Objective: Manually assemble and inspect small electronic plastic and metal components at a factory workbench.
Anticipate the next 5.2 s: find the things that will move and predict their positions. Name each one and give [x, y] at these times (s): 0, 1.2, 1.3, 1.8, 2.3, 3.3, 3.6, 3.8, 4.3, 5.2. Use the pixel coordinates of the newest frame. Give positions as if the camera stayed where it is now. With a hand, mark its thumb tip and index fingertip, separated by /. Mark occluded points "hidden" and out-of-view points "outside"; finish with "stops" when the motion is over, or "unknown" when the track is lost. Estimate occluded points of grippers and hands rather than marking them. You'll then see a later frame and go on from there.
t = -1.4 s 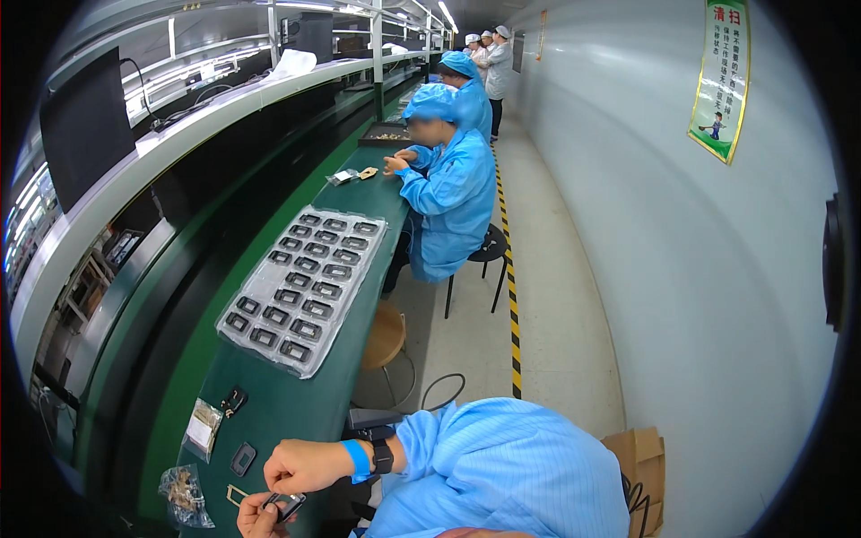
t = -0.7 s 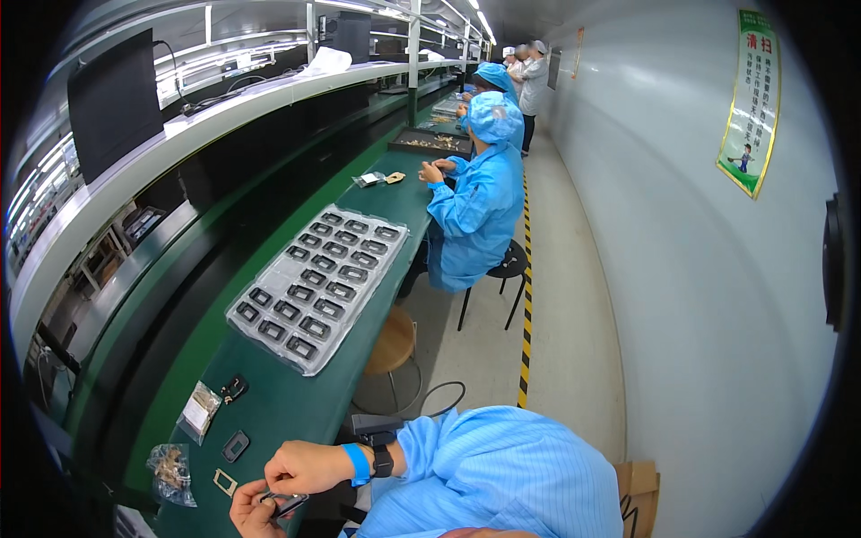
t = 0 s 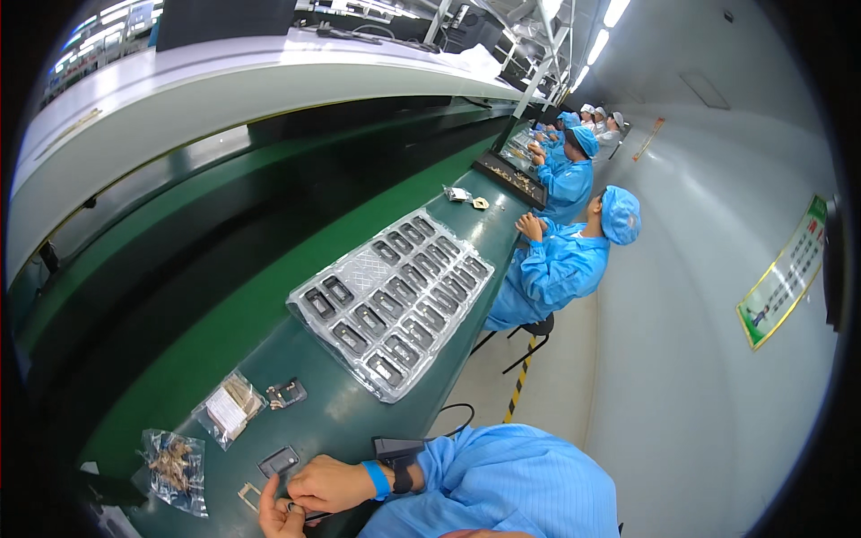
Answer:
dark plastic housing with rectangular window: [307, 515] [284, 484] [286, 489] [342, 527] [352, 535] outside outside outside outside outside
left hand: [301, 507]/[276, 477] [291, 494]/[277, 468] [293, 500]/[278, 472] [344, 533]/[321, 509] outside/[359, 537] outside/[342, 537] outside/[335, 537] outside/[333, 536] outside/[334, 531] outside/[344, 532]
right hand: [301, 503]/[312, 497] [279, 470]/[290, 469] [281, 475]/[293, 473] [337, 516]/[342, 515] outside [373, 534]/outside [361, 537]/outside outside [350, 537]/[354, 536] [354, 537]/[361, 536]

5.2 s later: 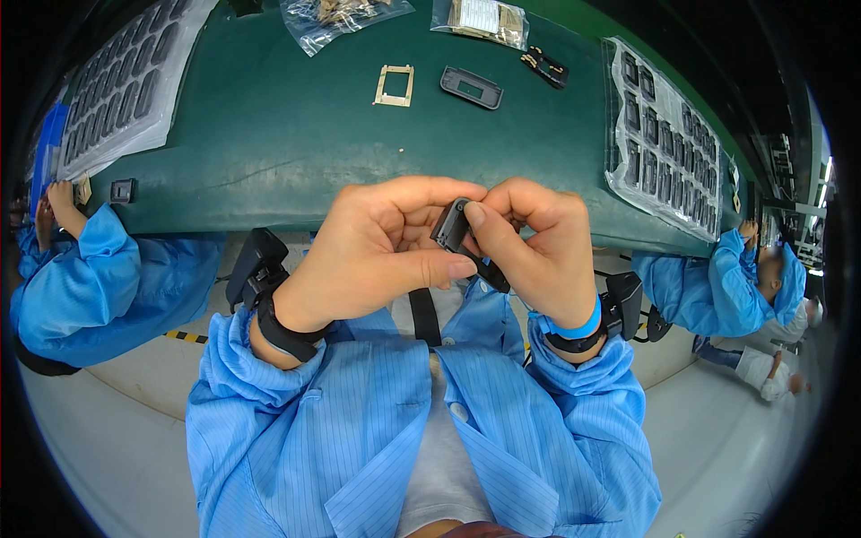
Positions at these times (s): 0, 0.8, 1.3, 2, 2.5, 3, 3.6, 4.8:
left hand: [462, 271]/[480, 191] [464, 271]/[482, 193] [464, 258]/[480, 178] [470, 258]/[479, 174] [464, 255]/[477, 181] [465, 256]/[478, 182] [464, 251]/[473, 175] [462, 260]/[475, 173]
right hand: [475, 212]/[479, 225] [479, 213]/[476, 225] [491, 222]/[481, 224] [481, 208]/[478, 223] [480, 201]/[481, 222] [477, 205]/[477, 220] [513, 218]/[502, 204] [480, 202]/[472, 222]

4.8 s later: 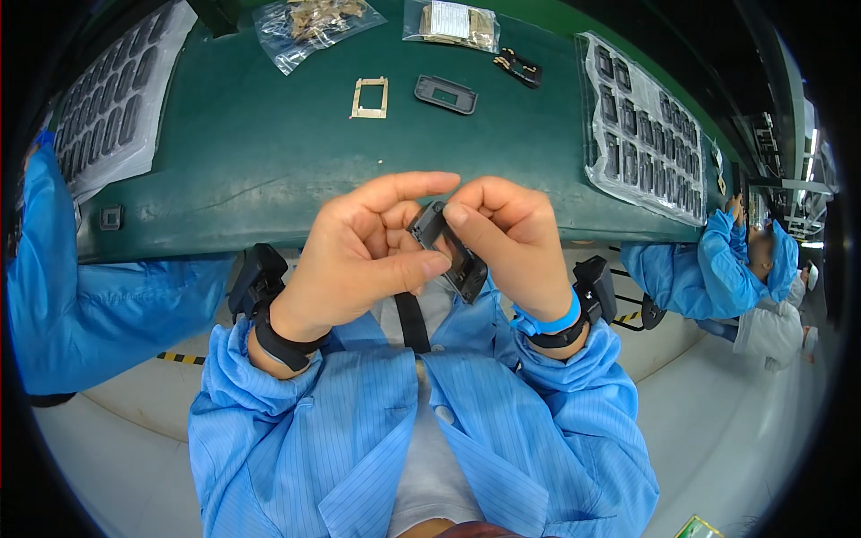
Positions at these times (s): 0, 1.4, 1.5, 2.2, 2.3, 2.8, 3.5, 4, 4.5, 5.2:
dark plastic housing with rectangular window: [448, 252] [479, 180] [482, 178] [551, 117] stops
thin gold flexible frame: [370, 98] [370, 98] [370, 98] [370, 98] [370, 98] [371, 101] [361, 117] [366, 113] [381, 131] [449, 195]
left hand: [443, 265]/[450, 179] [453, 167]/[465, 141] [459, 167]/[472, 140] [360, 135]/[364, 113] [351, 128]/[349, 104] [374, 113]/[361, 75] [344, 101]/[340, 95] [351, 94]/[346, 88] [367, 110]/[362, 101] [429, 182]/[428, 111]
right hand: [457, 207]/[451, 227] [497, 192]/[496, 190] [501, 193]/[500, 191] [562, 140]/[577, 135] [538, 136]/[556, 118] [438, 104]/[451, 73] [390, 153]/[404, 133] [389, 140]/[404, 124] [405, 133]/[414, 119] [448, 181]/[453, 163]

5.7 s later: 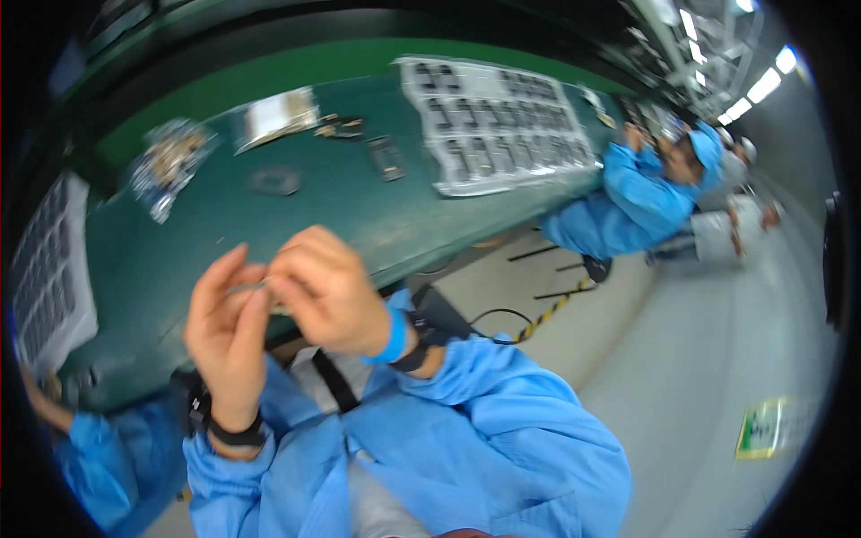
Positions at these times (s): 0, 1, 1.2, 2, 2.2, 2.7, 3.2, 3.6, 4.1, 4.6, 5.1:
thin gold flexible frame: [273, 297] [284, 288] [281, 287] [286, 297] [288, 297] [289, 298] [285, 290] [276, 280] [291, 300] [291, 313] [279, 292]
left hand: [259, 295]/[238, 249] [245, 275]/[245, 261] [239, 272]/[242, 264] [260, 290]/[260, 284] [263, 291]/[263, 284] [267, 292]/[264, 288] [262, 280]/[266, 278] [261, 285]/[269, 284] [269, 302]/[274, 299] [273, 302]/[269, 285] [270, 309]/[263, 293]
right hand: [278, 281]/[283, 280] [299, 282]/[295, 269] [294, 298]/[294, 281] [308, 298]/[300, 275] [309, 293]/[304, 277] [308, 287]/[309, 282] [303, 280]/[303, 278] [299, 274]/[298, 255] [287, 269]/[287, 273] [278, 283]/[276, 271] [283, 310]/[280, 300]

